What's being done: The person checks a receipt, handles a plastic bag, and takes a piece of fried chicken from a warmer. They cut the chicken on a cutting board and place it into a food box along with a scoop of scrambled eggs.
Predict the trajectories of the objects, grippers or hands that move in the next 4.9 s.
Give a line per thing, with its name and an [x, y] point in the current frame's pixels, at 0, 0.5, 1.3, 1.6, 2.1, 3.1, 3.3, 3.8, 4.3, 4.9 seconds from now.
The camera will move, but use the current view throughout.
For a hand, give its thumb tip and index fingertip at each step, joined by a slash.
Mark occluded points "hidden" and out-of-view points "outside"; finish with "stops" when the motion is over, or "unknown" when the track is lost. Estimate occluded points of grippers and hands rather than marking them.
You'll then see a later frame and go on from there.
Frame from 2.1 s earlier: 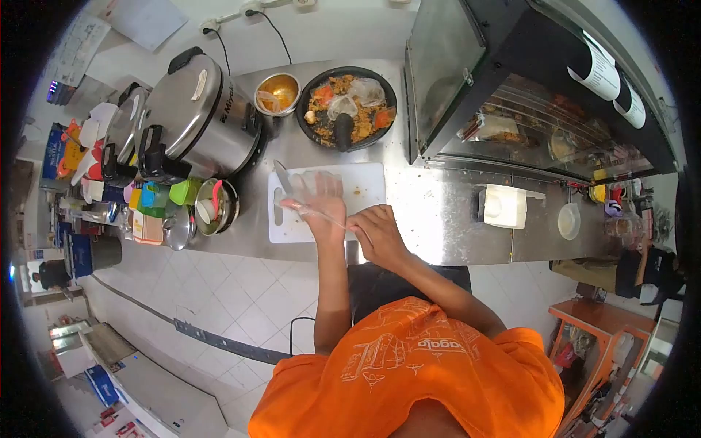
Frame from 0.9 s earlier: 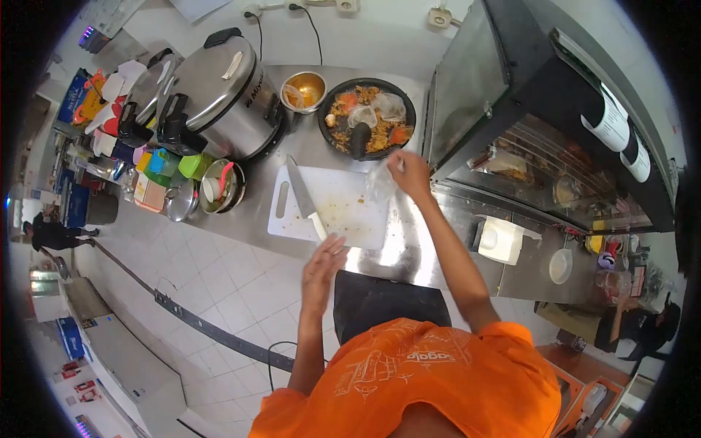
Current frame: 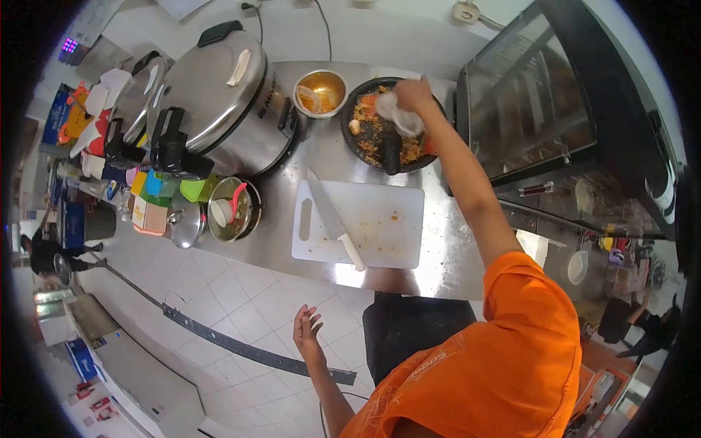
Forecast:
crumpled clear plastic: [399, 113] [482, 281] [554, 395] [566, 401] [596, 385] hidden hidden hidden hidden hidden
left hand: [305, 312]/[307, 303] [408, 304]/[405, 293] [553, 392]/[562, 385] [562, 402]/[571, 400] [593, 382]/[595, 380] [600, 341]/[600, 337] [562, 368]/[559, 367] [479, 425]/[476, 423] [396, 419]/[400, 421] [376, 415]/[377, 416]
right hand: [404, 104]/[402, 97] [485, 289]/[486, 280] [552, 399]/[555, 398] [564, 403]/[565, 402] [595, 391]/[598, 389] [559, 416]/[558, 415] [561, 412]/[560, 410] [528, 400]/[528, 399] [494, 373]/[494, 370] [289, 309]/[286, 306]

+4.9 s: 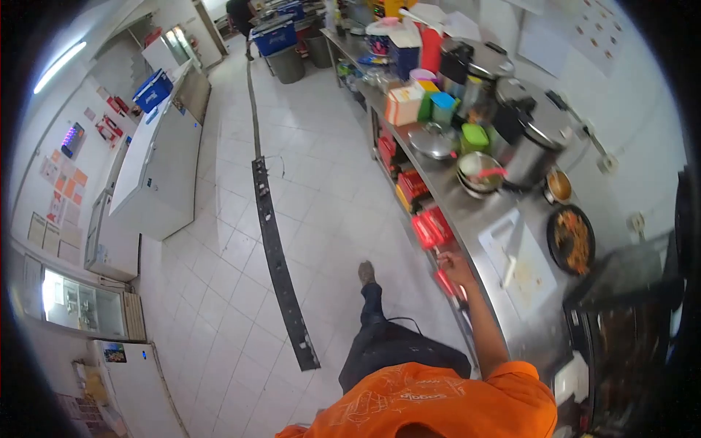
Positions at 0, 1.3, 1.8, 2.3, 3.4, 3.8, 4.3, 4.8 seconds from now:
clear disposable plastic glove: hidden hidden hidden [376, 39] [319, 69] [298, 83] [285, 124] [319, 164]
left hand: [328, 408]/[324, 411] [326, 86]/[325, 88] [377, 64]/[381, 55] [371, 45]/[379, 46] [320, 64]/[324, 63] [284, 74]/[288, 71] [283, 114]/[272, 98] [321, 135]/[316, 134]
right hand: [443, 259]/[440, 256] [388, 68]/[389, 70] [380, 53]/[382, 51] [384, 28]/[385, 29] [335, 59]/[332, 63] [311, 73]/[311, 75] [284, 109]/[288, 111] [341, 157]/[342, 160]

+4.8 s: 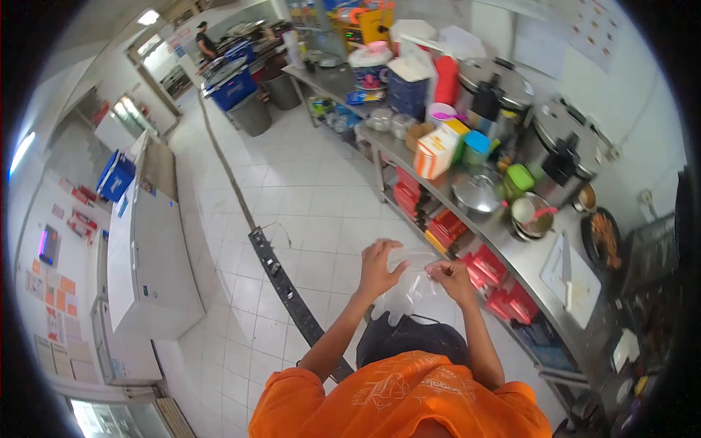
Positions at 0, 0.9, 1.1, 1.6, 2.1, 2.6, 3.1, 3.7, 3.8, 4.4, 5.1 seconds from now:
white-handled kitchen knife: [566, 274] [566, 274] [566, 274] [566, 274] [566, 274] [566, 274] [566, 274] [566, 274] [566, 274] [566, 274] [599, 282]
fried chicken piece: hidden hidden hidden hidden hidden hidden hidden hidden hidden [602, 302] [579, 284]
sliding glass warmer door: hidden [648, 305] [648, 305] [648, 305] [648, 305] [650, 305] [660, 338] [660, 338] [660, 338] hidden hidden
clear disposable plastic glove: [411, 287] [583, 353] [600, 349] [618, 351] [626, 330] hidden hidden hidden hidden hidden hidden
left hand: [408, 254]/[397, 250] [574, 364]/[575, 363] [600, 343]/[597, 346] [624, 334]/[616, 346] [629, 307]/[625, 311] [656, 311]/[655, 293] unknown
right hand: [430, 267]/[429, 268] [580, 371]/[579, 375] [591, 369]/[592, 370] [618, 358]/[616, 362] [624, 348]/[622, 351] [623, 378]/[621, 379] [615, 383]/[613, 383] [622, 382]/[621, 381] [622, 380]/[621, 379] [576, 301]/[579, 293] [600, 299]/[601, 298]

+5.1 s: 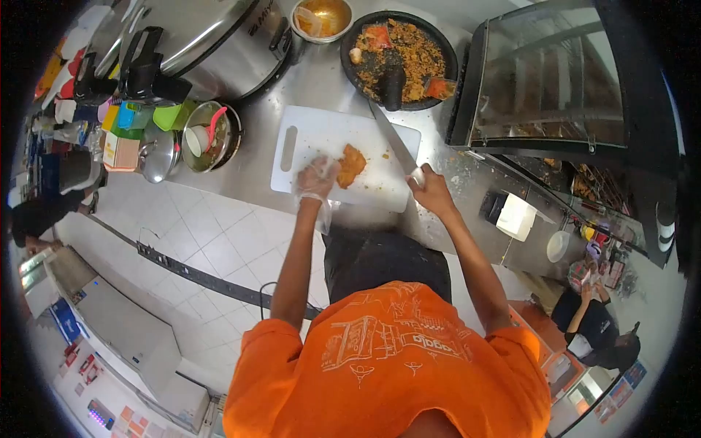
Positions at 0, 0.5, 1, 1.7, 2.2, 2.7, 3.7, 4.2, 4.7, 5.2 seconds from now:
white-handled kitchen knife: [396, 145] [347, 178] [349, 181] [352, 171] [361, 162] [367, 153] [379, 147] [369, 153] [363, 150] [362, 151]
left hand: [338, 163]/[328, 158] [330, 145]/[336, 121] [324, 146]/[326, 116] [324, 131]/[320, 101] [330, 118]/[330, 91] [336, 111]/[335, 85] [357, 138]/[358, 135] [349, 119]/[348, 111] [346, 134]/[337, 130] [347, 139]/[337, 136]
right hand: [408, 176]/[416, 168] [360, 199]/[371, 197] [362, 200]/[372, 194] [370, 190]/[379, 184] [375, 176]/[384, 170] [382, 169]/[391, 161] [395, 180]/[404, 180] [384, 169]/[395, 166] [388, 157]/[395, 151] [385, 156]/[393, 151]

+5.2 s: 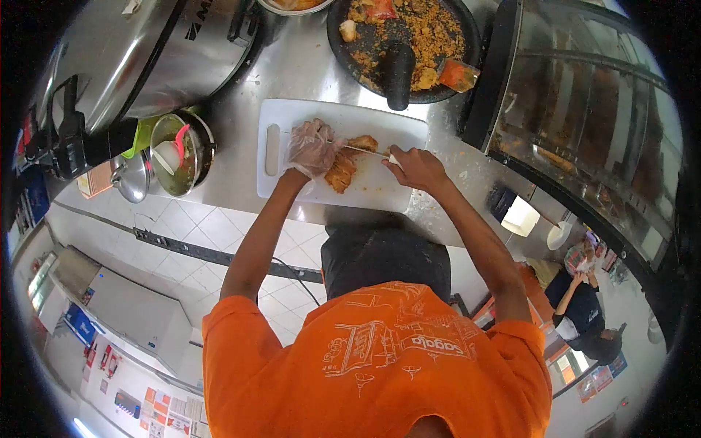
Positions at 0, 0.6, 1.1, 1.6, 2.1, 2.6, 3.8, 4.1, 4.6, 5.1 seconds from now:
white-handled kitchen knife: [359, 149] [383, 151] [393, 139] [408, 154] stops
fried chicken piece: [347, 163] [347, 163] [357, 158] [347, 153] [416, 180] [518, 213] [562, 223] stops
sliding glass warmer door: hidden hidden hidden hidden hidden hidden [589, 187] [552, 155] [545, 134] [545, 134]
left hand: [341, 139]/[328, 134] [348, 159]/[337, 125] [348, 172]/[369, 147] [338, 167]/[357, 136] [416, 193]/[430, 170] [524, 228]/[535, 213] [461, 231]/[464, 218] [484, 229]/[475, 209] [443, 207]/[433, 179] [407, 201]/[394, 175]
right hand: [387, 161]/[396, 151] [406, 171]/[416, 161] [442, 197]/[447, 186] [461, 265]/[460, 261] [462, 286]/[460, 284] [528, 268]/[526, 265] [585, 234]/[596, 229] [564, 239]/[582, 224] [453, 256]/[484, 220] [413, 217]/[425, 184]

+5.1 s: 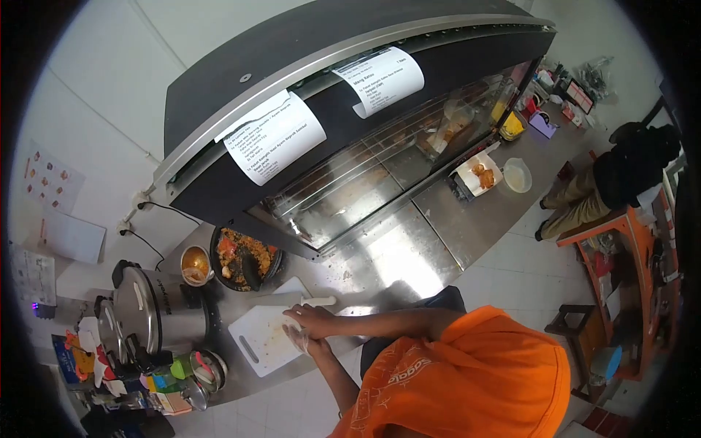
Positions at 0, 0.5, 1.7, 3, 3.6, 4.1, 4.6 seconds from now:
black serving scoop: hidden hidden [511, 103] [499, 93] [518, 120] [522, 118] [505, 163]
left hand: [294, 324]/[287, 317] [305, 293]/[298, 290] [523, 210]/[524, 208] [506, 132]/[504, 133] [511, 128]/[511, 129] [516, 144]/[514, 140] [463, 184]/[458, 186]
right hand: [306, 329]/[285, 309] [318, 291]/[316, 269] [526, 153]/[523, 153] [498, 104]/[493, 95] [515, 129]/[509, 126] [518, 118]/[516, 121] [504, 170]/[493, 162]

